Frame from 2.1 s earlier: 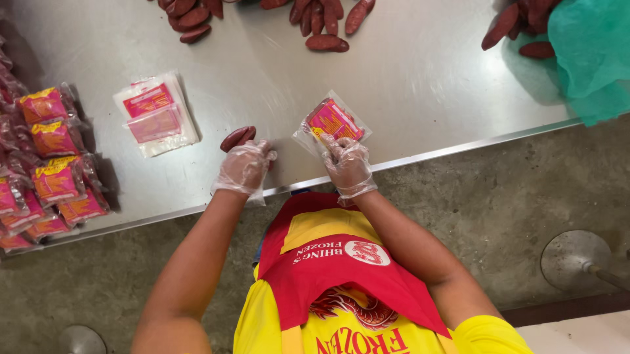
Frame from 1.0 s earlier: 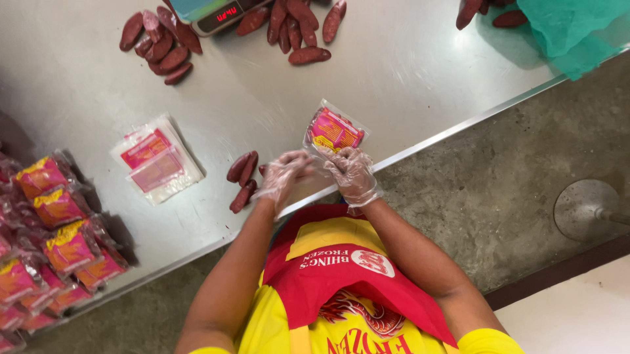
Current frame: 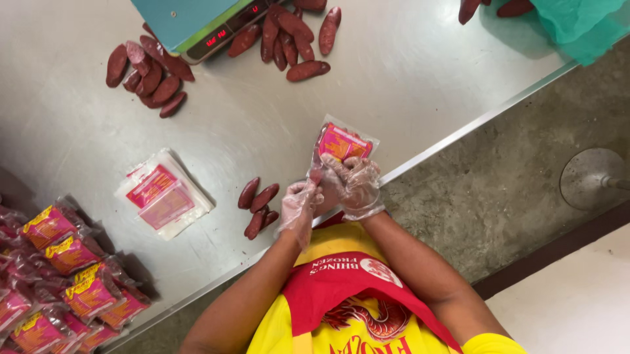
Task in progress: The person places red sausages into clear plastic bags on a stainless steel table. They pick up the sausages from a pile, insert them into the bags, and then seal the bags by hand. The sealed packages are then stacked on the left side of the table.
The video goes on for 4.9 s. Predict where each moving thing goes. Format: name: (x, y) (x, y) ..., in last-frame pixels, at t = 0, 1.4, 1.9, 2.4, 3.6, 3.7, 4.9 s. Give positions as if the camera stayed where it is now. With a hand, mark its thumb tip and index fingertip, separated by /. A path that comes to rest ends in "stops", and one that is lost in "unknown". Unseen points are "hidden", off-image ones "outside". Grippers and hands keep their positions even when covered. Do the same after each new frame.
red sausage slice: (248, 193) (265, 176) hidden hidden hidden hidden hidden
red sausage slice: (264, 198) (264, 198) (264, 198) (283, 199) hidden hidden hidden
left hand: (314, 183)/(310, 184) (260, 191)/(254, 181) (331, 185)/(329, 183) (274, 215)/(284, 188) (273, 204)/(264, 193) (274, 221)/(263, 204) (347, 187)/(345, 181)
right hand: (332, 176)/(327, 157) (350, 182)/(356, 156) (341, 185)/(341, 169) (343, 186)/(350, 166) (351, 180)/(357, 161) (353, 179)/(359, 158) (344, 187)/(342, 173)

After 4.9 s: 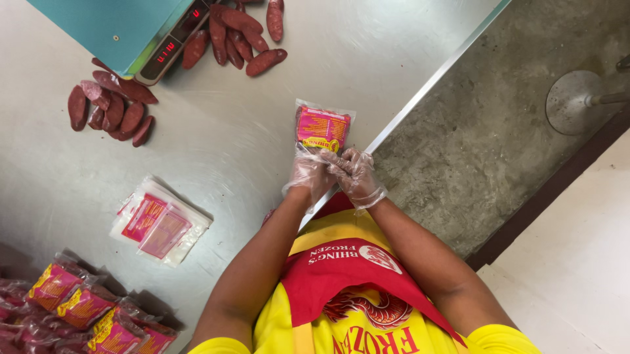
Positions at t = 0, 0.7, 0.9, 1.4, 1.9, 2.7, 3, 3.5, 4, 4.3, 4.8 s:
clear bag with pink label: (322, 131) (332, 132) (330, 133) (330, 134) (325, 133) (340, 130) (348, 132) (361, 120) (348, 135) (325, 139) (325, 145)
red sausage slice: hidden (283, 215) (302, 201) hidden hidden hidden hidden hidden hidden hidden hidden
left hand: (335, 168)/(332, 162) (284, 221)/(280, 211) (299, 205)/(305, 203) (324, 162)/(330, 158) (303, 148)/(305, 134) (345, 141)/(325, 126) (355, 117)/(350, 126) (349, 144)/(324, 96) (308, 119)/(328, 123) (286, 122)/(306, 118) (292, 130)/(295, 128)
right hand: (329, 168)/(324, 154) (328, 163)/(332, 136) (328, 160)/(324, 149) (326, 167)/(318, 155) (342, 168)/(332, 135) (350, 121)/(344, 96) (389, 92)/(400, 75) (367, 87)/(343, 102) (378, 94)/(342, 118) (318, 114)/(318, 116) (318, 128)/(317, 125)

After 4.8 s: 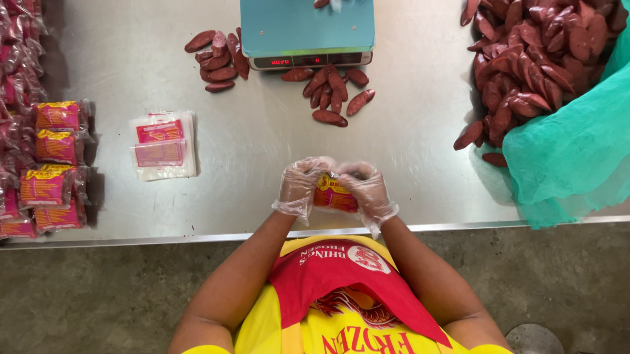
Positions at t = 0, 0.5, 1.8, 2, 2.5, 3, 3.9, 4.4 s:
clear bag with pink label: (336, 192) (332, 176) (347, 196) (303, 206) (91, 142) (88, 152) (83, 169) (83, 169)
bunch of red sausage slices: (219, 58) (219, 58) (219, 58) (219, 58) (219, 58) (219, 58) (283, 130) (265, 196)
left hand: (325, 165)/(327, 166) (323, 186)/(329, 182) (332, 215)/(329, 198) (299, 223)/(294, 200) (83, 155)/(82, 122) (178, 99)/(179, 69) (299, 128)/(295, 121) (228, 180)/(221, 156)
right hand: (342, 177)/(342, 175) (341, 183)/(343, 181) (347, 208)/(349, 188) (313, 205)/(315, 191) (280, 177)/(279, 170) (281, 179)/(280, 172) (295, 174)/(305, 167) (278, 186)/(280, 174)

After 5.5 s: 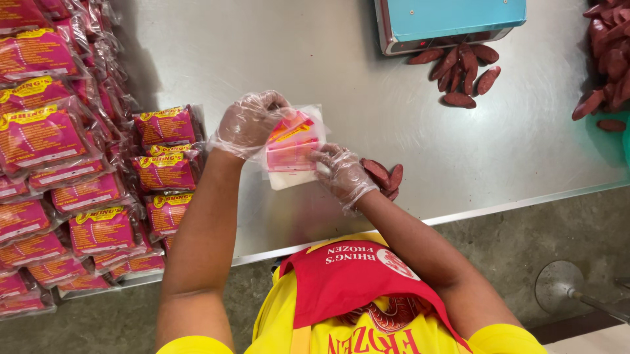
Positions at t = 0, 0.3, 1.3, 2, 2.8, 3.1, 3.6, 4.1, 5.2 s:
clear bag with pink label: (292, 133) (297, 152) (225, 154) (233, 208) (371, 159) (395, 148) (400, 119) (391, 152) (400, 166)
clear bag with pink label: hidden hidden (294, 228) (245, 196) stops
left hand: (291, 116)/(288, 115) (296, 129)/(290, 129) (194, 136)/(194, 140) (214, 197)/(215, 198) (370, 191)/(371, 176) (373, 148)/(377, 135) (370, 141)/(378, 132) (369, 163)/(377, 152) (355, 174)/(340, 174)
right hand: (318, 173)/(312, 157) (338, 150)/(338, 137) (293, 202)/(294, 197) (277, 210)/(268, 198) (361, 175)/(365, 185) (383, 159)/(383, 175) (421, 135)/(431, 147) (410, 166)/(415, 170) (386, 178)/(388, 170)

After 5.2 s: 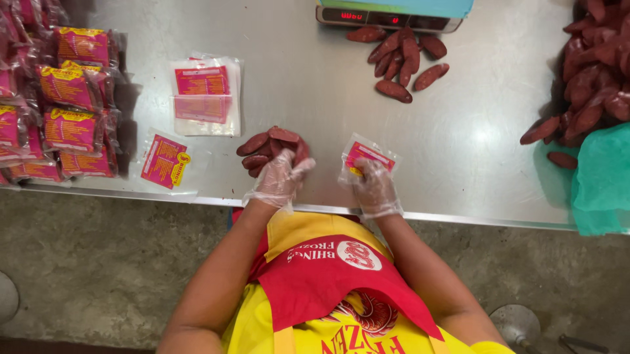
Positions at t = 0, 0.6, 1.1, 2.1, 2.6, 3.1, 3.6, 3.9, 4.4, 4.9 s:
red sausage slice: (300, 153) (344, 191) hidden hidden hidden hidden hidden hidden hidden hidden
red sausage slice: hidden (289, 169) (289, 169) (289, 169) (289, 169) (289, 169) (289, 169) (289, 169) (286, 158) (345, 189)
left hand: (313, 163)/(299, 161) (339, 191)/(339, 190) (340, 180)/(333, 179) (259, 137)/(257, 129) (286, 160)/(286, 163) (348, 189)/(343, 189) (347, 166)/(345, 164) (341, 170)/(347, 159) (282, 162)/(281, 154) (340, 194)/(341, 186)
right hand: (354, 173)/(356, 165) (359, 173)/(357, 161) (347, 179)/(349, 171) (362, 173)/(354, 147) (360, 170)/(358, 146) (361, 176)/(358, 157) (359, 176)/(356, 163) (360, 180)/(356, 161) (362, 188)/(367, 168) (363, 186)/(364, 161)

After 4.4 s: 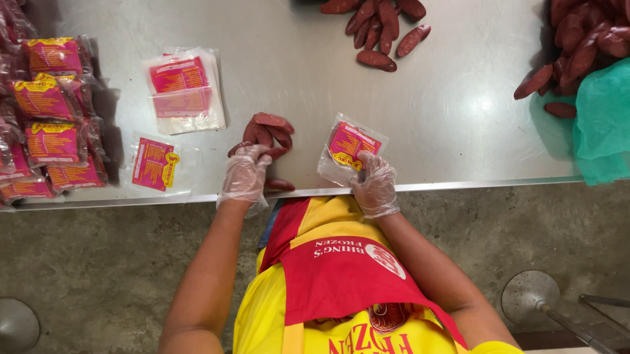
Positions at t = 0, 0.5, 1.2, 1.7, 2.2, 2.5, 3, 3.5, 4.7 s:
clear bag with pink label: (352, 148) (352, 144) (361, 144) (361, 145) (357, 145) (362, 143) (364, 139) (361, 158) (368, 143)
red sausage slice: (273, 153) (338, 179) hidden hidden hidden hidden hidden hidden hidden
red sausage slice: (279, 184) (279, 184) (279, 184) (279, 184) (279, 184) (279, 184) (279, 184) (292, 185) (354, 180)
red sausage slice: hidden hidden (259, 141) (267, 138) (344, 181) (352, 170) hidden hidden hidden
left hand: (270, 157)/(268, 148) (333, 184)/(334, 176) (334, 175)/(334, 173) (269, 145)/(258, 139) (349, 191)/(333, 179) (356, 176)/(349, 174) (329, 159)/(330, 144) (296, 200)/(298, 178) (348, 175)/(345, 172)
right hand: (355, 176)/(359, 155) (356, 174)/(355, 148) (357, 182)/(361, 155) (377, 152)/(370, 149) (374, 151)/(366, 147) (352, 139)/(343, 133) (337, 162)/(324, 150) (363, 132)/(360, 116) (359, 171)/(357, 154)

